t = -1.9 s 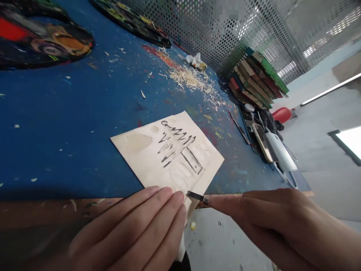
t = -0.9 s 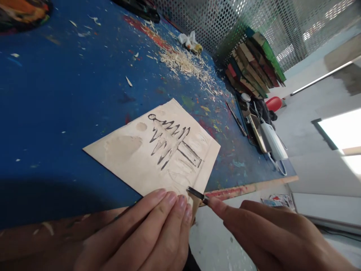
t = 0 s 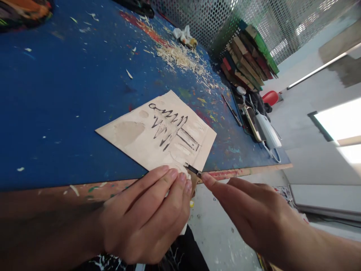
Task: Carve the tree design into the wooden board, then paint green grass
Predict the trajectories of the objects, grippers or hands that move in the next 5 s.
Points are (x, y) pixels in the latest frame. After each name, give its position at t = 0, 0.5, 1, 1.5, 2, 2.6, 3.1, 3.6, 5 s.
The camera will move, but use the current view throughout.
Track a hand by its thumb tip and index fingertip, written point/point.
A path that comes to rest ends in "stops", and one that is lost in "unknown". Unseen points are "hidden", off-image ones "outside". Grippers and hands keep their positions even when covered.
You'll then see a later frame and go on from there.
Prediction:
wooden board with tree drawing: (161, 139) (162, 139) (163, 138) (163, 138) (163, 138) (163, 138) (163, 138) (163, 138) (169, 148)
wood-handled carving gouge: (207, 179) (207, 176) (207, 175) (206, 173) (204, 173) (203, 172) (201, 171) (198, 169) (227, 121)
left hand: (175, 209)/(191, 192) (175, 202)/(192, 189) (177, 201)/(194, 188) (178, 200)/(194, 189) (176, 195)/(192, 191) (175, 195)/(191, 193) (176, 195)/(190, 192) (177, 194)/(189, 192) (168, 213)/(179, 198)
right hand: (226, 196)/(201, 181) (219, 194)/(199, 181) (221, 188)/(200, 175) (216, 190)/(198, 180) (219, 187)/(196, 176) (217, 186)/(196, 177) (212, 186)/(192, 177) (208, 186)/(190, 177) (214, 122)/(210, 115)

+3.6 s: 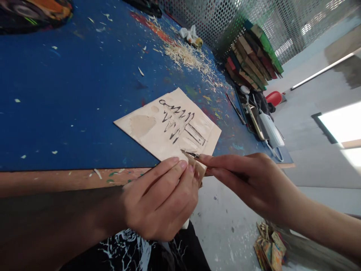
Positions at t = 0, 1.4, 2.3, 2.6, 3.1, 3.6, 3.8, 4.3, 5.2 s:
wooden board with tree drawing: (171, 132) (179, 140) (173, 133) (171, 134) (179, 139) (181, 138) (179, 133) (177, 131) (175, 131)
wood-handled carving gouge: (206, 160) (233, 117) (241, 113) (241, 113) (241, 113) (241, 113) (240, 110) (274, 153) (226, 159)
left hand: (184, 185)/(197, 182) (178, 198)/(188, 186) (186, 193)/(184, 190) (180, 193)/(189, 184) (178, 199)/(189, 182) (179, 200)/(189, 183) (183, 190)/(193, 175) (183, 186)/(195, 172) (180, 189)/(194, 174)
right hand: (215, 176)/(198, 167) (220, 118)/(216, 111) (185, 161)/(185, 163) (186, 155)/(187, 158) (228, 51)/(223, 55) (223, 84)/(228, 91) (224, 105)/(225, 108) (233, 147)/(221, 140) (235, 171)/(215, 168)

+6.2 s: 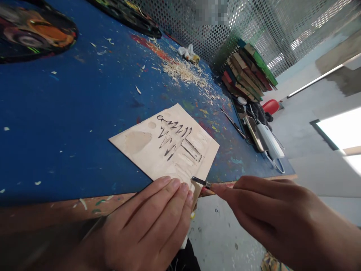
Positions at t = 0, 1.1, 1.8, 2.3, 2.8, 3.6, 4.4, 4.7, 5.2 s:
wooden board with tree drawing: (169, 149) (167, 148) (167, 149) (168, 149) (171, 151) (167, 154) (173, 156) stops
wood-handled carving gouge: (217, 189) (213, 189) (214, 186) (205, 180) (212, 175) (224, 136) stops
left hand: (178, 217)/(194, 200) (178, 215)/(195, 200) (177, 224)/(194, 204) (179, 213)/(193, 202) (183, 213)/(194, 200) (175, 226)/(185, 206) (173, 229)/(185, 206) (174, 226)/(184, 205) (175, 224)/(186, 204)
right hand: (232, 205)/(218, 209) (231, 205)/(210, 199) (229, 214)/(209, 193) (221, 198)/(203, 185) (215, 196)/(204, 179) (188, 197)/(175, 184) (216, 126)/(212, 134) (220, 104)/(219, 96) (202, 167)/(195, 163)

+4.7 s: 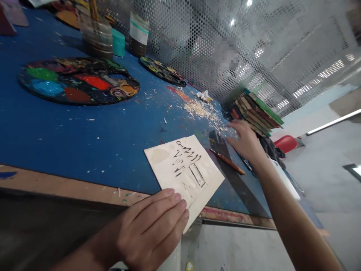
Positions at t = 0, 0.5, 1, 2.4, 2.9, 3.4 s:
wooden board with tree drawing: (184, 172) (183, 171) (180, 167) (184, 171) (182, 166) (180, 165)
wood-handled carving gouge: (228, 162) (228, 162) (228, 162) (233, 162) (219, 203) (214, 195)
left hand: (176, 230)/(187, 215) (177, 228)/(189, 214) (183, 223)/(182, 220) (178, 226)/(188, 214) (181, 222)/(192, 211) (183, 217)/(192, 208)
right hand: (228, 135)/(227, 128) (206, 184)/(200, 179) (188, 201)/(186, 198) (234, 167)/(229, 162) (229, 214)/(209, 202) (233, 218)/(219, 204)

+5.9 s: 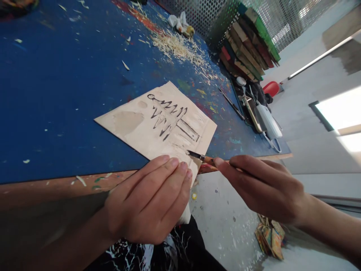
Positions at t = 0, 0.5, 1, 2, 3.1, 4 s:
wooden board with tree drawing: (161, 129) (163, 128) (161, 128) (163, 128) (165, 131) (165, 135)
wood-handled carving gouge: (212, 161) (210, 160) (208, 158) (204, 155) (202, 155) (221, 97)
left hand: (177, 193)/(192, 175) (175, 194)/(193, 178) (176, 195)/(192, 177) (176, 194)/(190, 179) (180, 189)/(189, 177) (177, 192)/(183, 181)

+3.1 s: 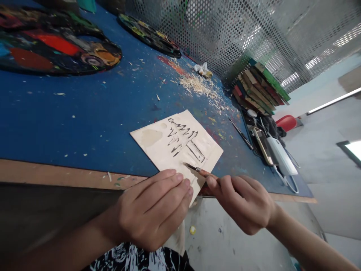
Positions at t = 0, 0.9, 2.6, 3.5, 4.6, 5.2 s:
wooden board with tree drawing: (178, 148) (178, 151) (159, 145) (160, 131) (178, 168) (179, 168)
wood-handled carving gouge: (206, 175) (227, 128) (227, 128) (241, 134) (227, 148) (226, 153)
left hand: (182, 204)/(192, 193) (178, 206)/(185, 196) (153, 216)/(176, 201) (150, 195)/(164, 176) (191, 206)/(206, 186) (179, 218)/(201, 193)
right hand: (215, 192)/(210, 179) (189, 171)/(180, 153) (220, 120)/(223, 125) (237, 141)/(234, 137) (228, 167)/(218, 166) (226, 177)/(215, 162)

